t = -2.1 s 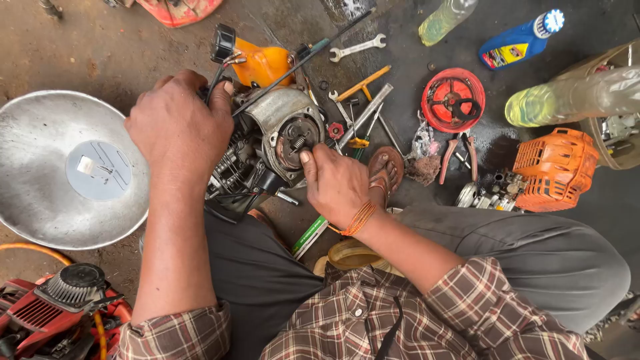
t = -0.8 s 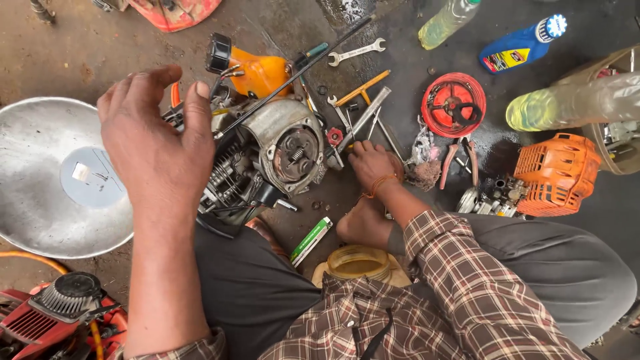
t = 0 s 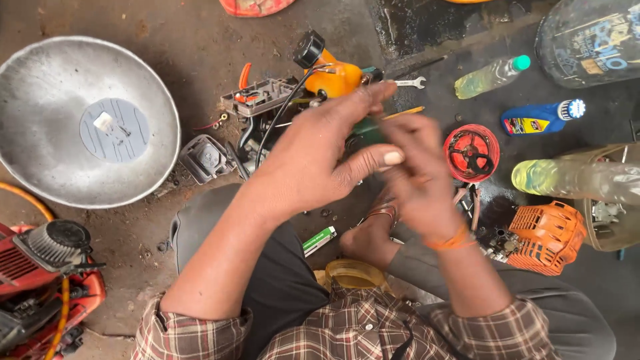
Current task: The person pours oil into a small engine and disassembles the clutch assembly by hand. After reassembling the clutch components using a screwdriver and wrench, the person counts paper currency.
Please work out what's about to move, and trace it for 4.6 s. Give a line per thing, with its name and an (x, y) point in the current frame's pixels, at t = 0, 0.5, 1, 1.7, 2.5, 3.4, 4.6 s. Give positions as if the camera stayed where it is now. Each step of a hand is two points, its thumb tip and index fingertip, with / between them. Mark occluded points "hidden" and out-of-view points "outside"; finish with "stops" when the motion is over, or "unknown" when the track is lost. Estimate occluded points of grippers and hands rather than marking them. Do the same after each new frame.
small engine with orange fuel tank: (290, 115) (297, 144) (304, 148) (305, 141) (301, 135) stops
green-handled screwdriver: (368, 128) (230, 120) (260, 96) (302, 99) (324, 68) (300, 68) (282, 91)
silver open-ended wrench: (404, 83) (404, 83) (404, 83) (404, 83) (397, 71) (388, 131) (369, 139)
left hand: (390, 144)/(386, 91) (207, 43)/(206, 52) (284, 57)/(264, 62) (308, 71)/(312, 75) (330, 77)/(335, 64) (320, 59)/(324, 53) (309, 59)/(320, 65)
right hand: (380, 159)/(383, 130) (334, 187)/(337, 151) (331, 186)/(341, 145) (328, 183)/(347, 138) (373, 87)/(376, 71) (387, 139)/(385, 128) (359, 138)/(371, 133)

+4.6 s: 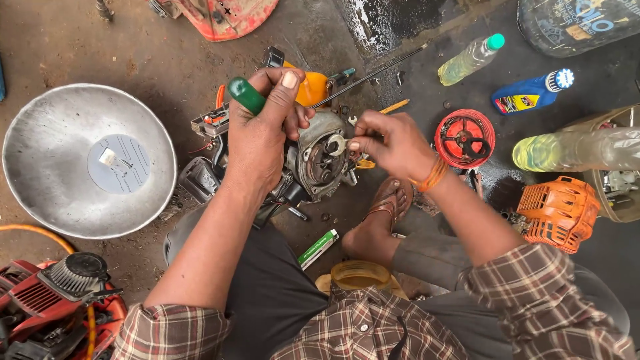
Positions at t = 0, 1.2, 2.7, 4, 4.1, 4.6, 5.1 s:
small engine with orange fuel tank: (292, 150) (292, 160) (297, 162) (300, 159) stops
green-handled screwdriver: (263, 110) (277, 126) (278, 131) (282, 125) stops
silver open-ended wrench: (360, 144) (354, 167) (365, 150) (361, 157) (361, 157) (346, 199) (368, 173)
left hand: (291, 77)/(303, 80) (313, 148)/(300, 108) (315, 160)/(299, 108) stops
right hand: (351, 144)/(363, 138) (348, 168)/(355, 153) (352, 151)/(357, 138) (350, 170)/(367, 147) (351, 172)/(367, 150) (344, 195)/(337, 209) (356, 180)/(371, 175)

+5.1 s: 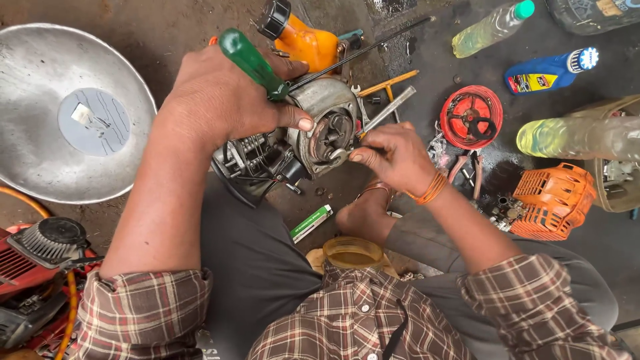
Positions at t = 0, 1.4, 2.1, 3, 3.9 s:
small engine with orange fuel tank: (292, 128) (293, 125) (305, 104) stops
green-handled screwdriver: (274, 86) (274, 90) (267, 70) (372, 176) (401, 212)
silver open-ended wrench: (365, 152) (361, 154) (398, 143) (429, 115) (429, 115)
left hand: (310, 130)/(295, 66) (311, 129)/(297, 63) (289, 98)/(284, 71) (379, 224)/(393, 189) (362, 216)/(358, 201)
right hand: (351, 159)/(368, 154) (338, 163)/(357, 151) (389, 143)/(401, 143) (393, 208)/(391, 185) (411, 234)/(408, 210)

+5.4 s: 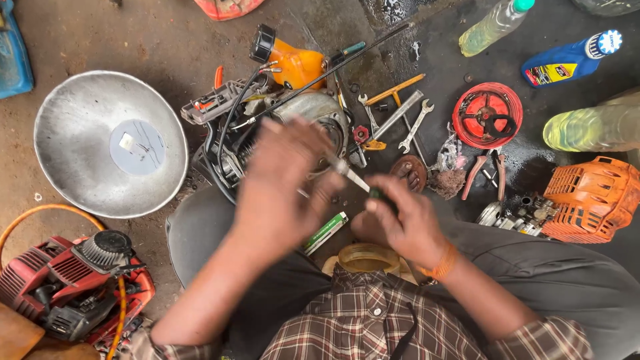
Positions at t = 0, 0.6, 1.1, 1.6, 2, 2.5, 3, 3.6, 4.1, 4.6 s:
small engine with orange fuel tank: (280, 120) (282, 124) (258, 140) (233, 170) (267, 115) (282, 111) (283, 109) (293, 105) (303, 105) (308, 104)
green-handled screwdriver: (362, 184) (335, 176) (348, 159) (338, 133) (342, 146) (347, 166) (348, 165) (352, 166) (363, 152) (360, 166)
left hand: (336, 184)/(325, 146) (318, 153)/(320, 121) (304, 153)/(310, 127) (292, 165)/(295, 142) (326, 145)/(320, 101) (319, 155)/(328, 101) (318, 156)/(327, 103) (317, 155)/(330, 103) (326, 153)/(337, 101) (326, 157)/(332, 104)
right hand: (367, 210)/(368, 187) (338, 192)/(336, 158) (358, 179)/(348, 152) (368, 142)/(353, 126) (366, 179)/(359, 173) (349, 177)/(343, 170) (346, 180)/(342, 168) (353, 178)/(347, 168) (367, 173)/(364, 154) (356, 180)/(355, 173)

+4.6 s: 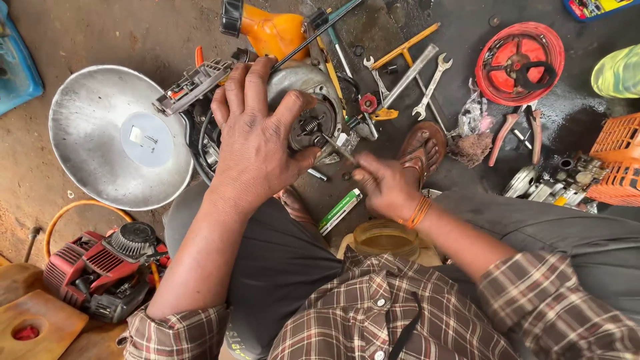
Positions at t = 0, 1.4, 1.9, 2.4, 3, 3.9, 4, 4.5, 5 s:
small engine with orange fuel tank: (270, 108) (271, 150) stops
green-handled screwdriver: (352, 160) (350, 143) stops
left hand: (312, 156)/(307, 99) (205, 280)/(135, 252) (189, 327)/(121, 302) (319, 242)/(297, 215) (344, 358)/(349, 351) (356, 343)/(359, 326) (356, 337)/(357, 326) (358, 332)/(367, 322) (366, 342)/(364, 325)
right hand: (353, 173)/(351, 165) (505, 107)/(502, 78) unknown

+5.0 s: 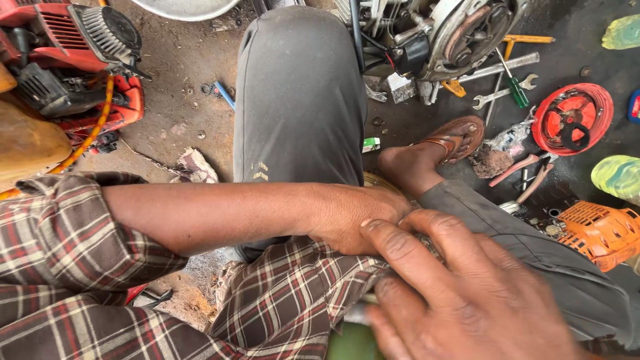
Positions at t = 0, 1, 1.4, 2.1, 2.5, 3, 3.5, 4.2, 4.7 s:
folded wad of banknotes: (358, 314) (330, 337) (484, 252) (451, 191) (458, 198) (463, 194) (457, 194) stops
left hand: (410, 261)/(402, 247) (416, 245)/(401, 224) (444, 145)/(496, 205) (467, 159)/(475, 145) (471, 164)/(478, 160) (468, 154)/(485, 179) (460, 147)/(474, 173) (467, 151)/(477, 186) (463, 196)/(476, 189)
right hand: (386, 321)/(403, 289) outside/(336, 321) (496, 267)/(512, 264) (441, 229)/(506, 168) (467, 225)/(506, 177) (489, 206)/(514, 184) (465, 214)/(483, 197) (494, 207)/(500, 197) (491, 209)/(505, 197)

